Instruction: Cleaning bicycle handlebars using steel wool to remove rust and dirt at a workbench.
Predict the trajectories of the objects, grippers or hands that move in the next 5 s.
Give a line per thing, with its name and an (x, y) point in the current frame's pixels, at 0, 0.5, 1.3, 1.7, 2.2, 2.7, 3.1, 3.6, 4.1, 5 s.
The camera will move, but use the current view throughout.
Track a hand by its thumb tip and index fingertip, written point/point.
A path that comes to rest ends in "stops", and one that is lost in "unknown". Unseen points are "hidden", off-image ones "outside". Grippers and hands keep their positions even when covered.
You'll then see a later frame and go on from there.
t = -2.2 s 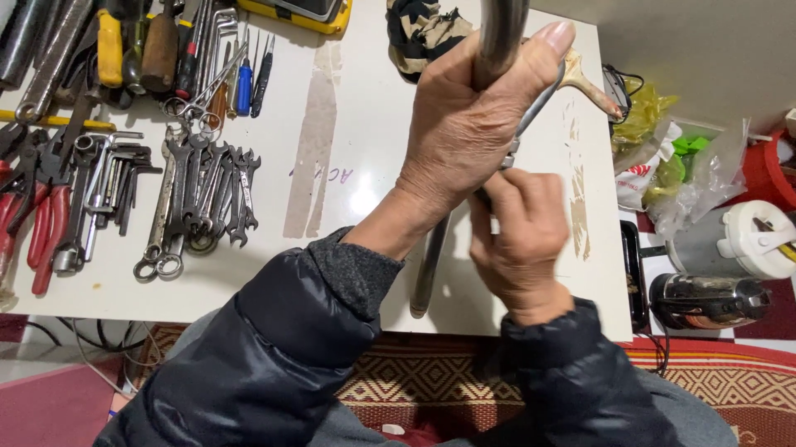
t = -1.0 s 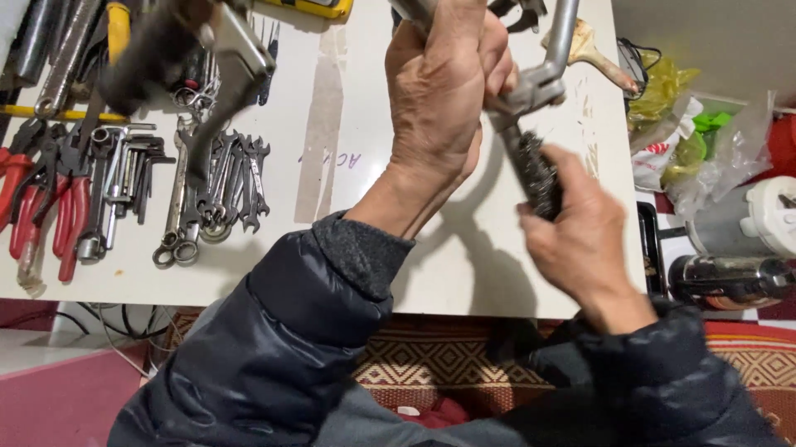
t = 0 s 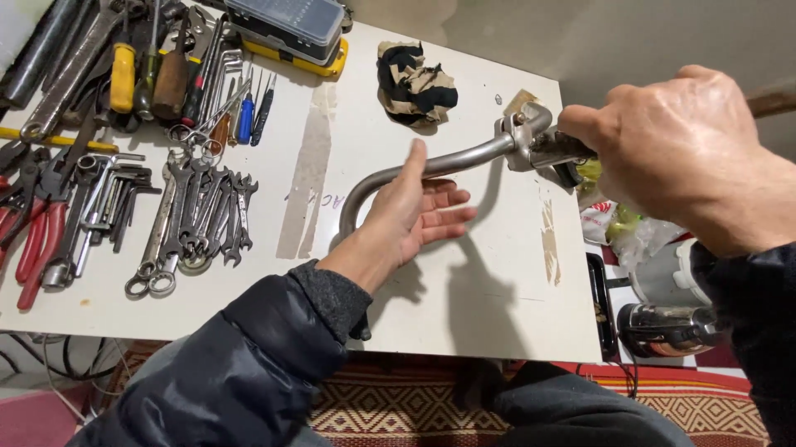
metal bicycle handlebar with stem: (522, 140) (516, 144) (494, 148) (487, 176) (491, 188) (491, 197) stops
steel wool pad: (580, 143) (587, 161) (554, 150) (536, 144) (543, 183) (548, 216) (528, 213) (538, 219) (536, 223) (530, 220)
left hand: (420, 141)/(450, 179) (480, 175)/(459, 164) (519, 202)/(522, 201) (469, 163)/(448, 142) (455, 192)/(428, 189) (457, 200)/(444, 195) (467, 197)/(446, 201) stops
right hand: (628, 137)/(595, 148) (639, 152)/(598, 148) (594, 71)/(594, 102) (569, 76)/(563, 127) (550, 119)/(539, 131) (533, 221)/(553, 183) (527, 213)/(523, 197) (510, 204)/(504, 193) (512, 209)/(507, 206) (513, 208)/(512, 202)

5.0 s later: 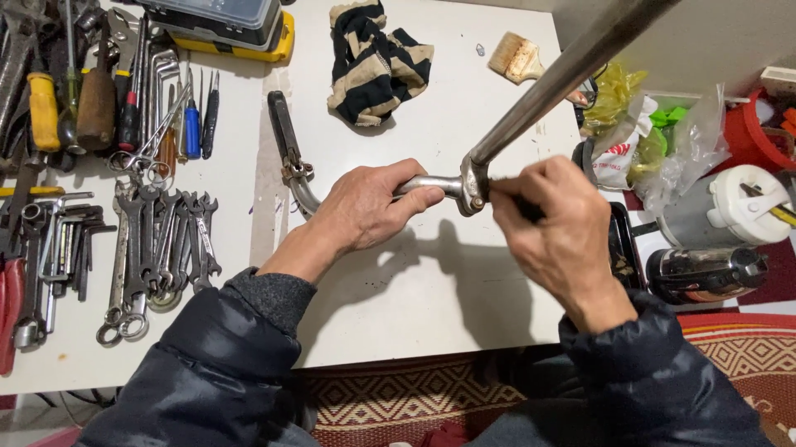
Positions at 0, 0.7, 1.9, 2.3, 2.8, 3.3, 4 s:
steel wool pad: (522, 205) (519, 213) (517, 210) (517, 211) (521, 228) (525, 232) (511, 195)
right hand: (501, 193)/(499, 187) (497, 204)/(492, 201) (488, 191)/(482, 175) (484, 188)/(481, 178) (494, 211)/(493, 210) (497, 215)/(492, 207) (486, 202)/(479, 180)

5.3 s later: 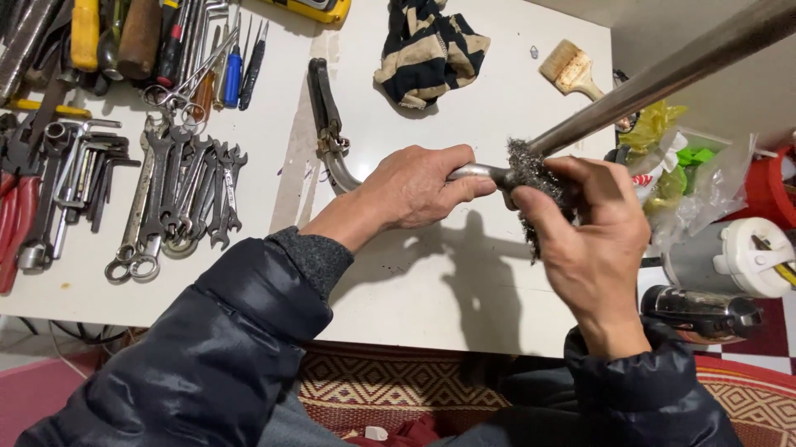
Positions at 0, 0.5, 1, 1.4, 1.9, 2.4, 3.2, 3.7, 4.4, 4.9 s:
metal bicycle handlebar with stem: (512, 178) (511, 179) (512, 175) (517, 171) (522, 180) (526, 187) (510, 181) (503, 165) (506, 155) (509, 152)
steel wool pad: (537, 184) (524, 166) (510, 172) (523, 179) (548, 180) (549, 195) (540, 181) (539, 150) (547, 140) (515, 181)
left hand: (491, 183)/(453, 189) (492, 186)/(456, 188) (491, 188)/(460, 187) (476, 188)/(457, 184) (493, 198)/(472, 195) (503, 208)/(472, 207) (494, 209)/(464, 217) (490, 191)/(461, 210) (489, 172)/(477, 184) (490, 172)/(493, 162)
right hand: (524, 187)/(546, 163) (538, 186)/(548, 155) (517, 181)/(539, 162) (510, 178)/(567, 166) (541, 179)/(585, 160) (551, 198)/(586, 153) (536, 188)/(563, 134) (524, 160)/(542, 105) (529, 152)/(562, 119) (505, 188)/(524, 159)

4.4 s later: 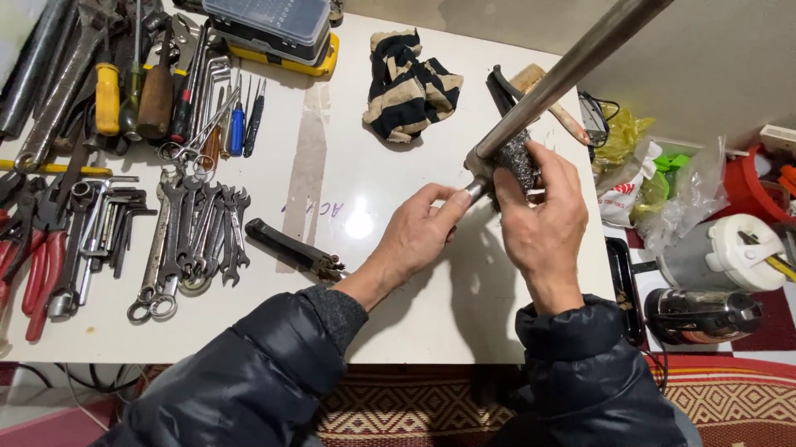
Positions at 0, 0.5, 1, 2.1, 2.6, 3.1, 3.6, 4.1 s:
metal bicycle handlebar with stem: (483, 178) (485, 175) (483, 170) (479, 168) (484, 170) (485, 168) (481, 164) (476, 158)
steel wool pad: (516, 161) (492, 199) (497, 191) (494, 176) (500, 198) (508, 214) (484, 183) hidden
left hand: (468, 194)/(461, 206) (469, 194)/(473, 184) (469, 189)/(471, 178) (466, 186)/(472, 177) (464, 187)/(467, 179) (462, 184)/(467, 174) (466, 184)/(471, 176) (461, 187)/(472, 179)
right hand: (502, 173)/(527, 142) (484, 206)/(497, 179) (491, 195)/(499, 168) (488, 186)/(492, 173) (510, 207)/(537, 169) (523, 236)/(514, 206) (487, 188)/(479, 173) (465, 174)/(459, 168)

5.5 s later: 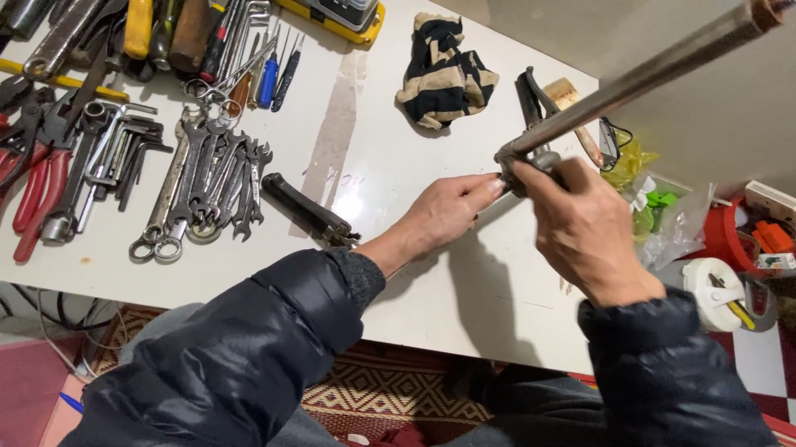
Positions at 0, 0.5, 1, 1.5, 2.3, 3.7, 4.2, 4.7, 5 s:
steel wool pad: (527, 184) (533, 193) (525, 187) (559, 205) (517, 195) (549, 223) (554, 216) (536, 185) (548, 210)
right hand: (539, 186)/(514, 173) (546, 195)/(530, 177) (532, 178)/(514, 162) (572, 213)/(572, 187) (523, 209)/(521, 189) (539, 182)/(553, 191) (545, 182)/(558, 191) (539, 185)/(552, 197) (536, 176)/(552, 187)

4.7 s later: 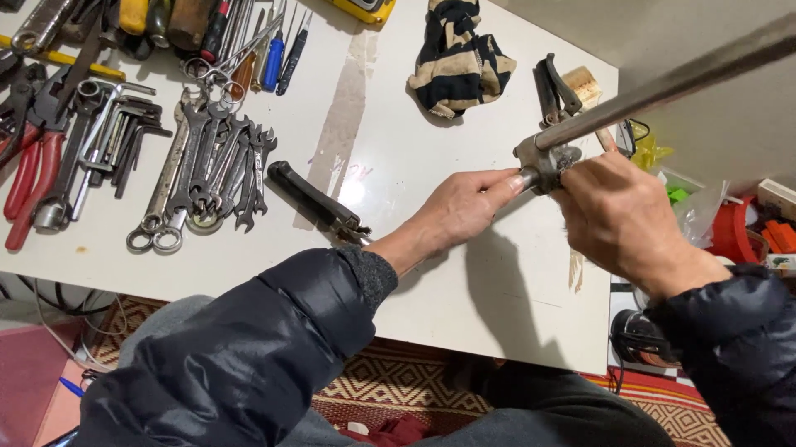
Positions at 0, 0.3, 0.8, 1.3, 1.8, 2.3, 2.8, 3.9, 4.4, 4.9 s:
steel wool pad: (557, 186) (568, 212) (569, 211) (567, 209) (569, 207) (576, 220) (562, 227) (547, 228) (547, 231) (539, 231)
right hand: (561, 186)/(573, 199) (557, 176)/(574, 189) (559, 172)/(572, 185) (559, 173)/(575, 184) (563, 166)/(580, 189) (579, 183)/(592, 164) (558, 178)/(559, 176) (568, 176)/(561, 184) (566, 178)/(559, 178) (555, 179)/(562, 168)

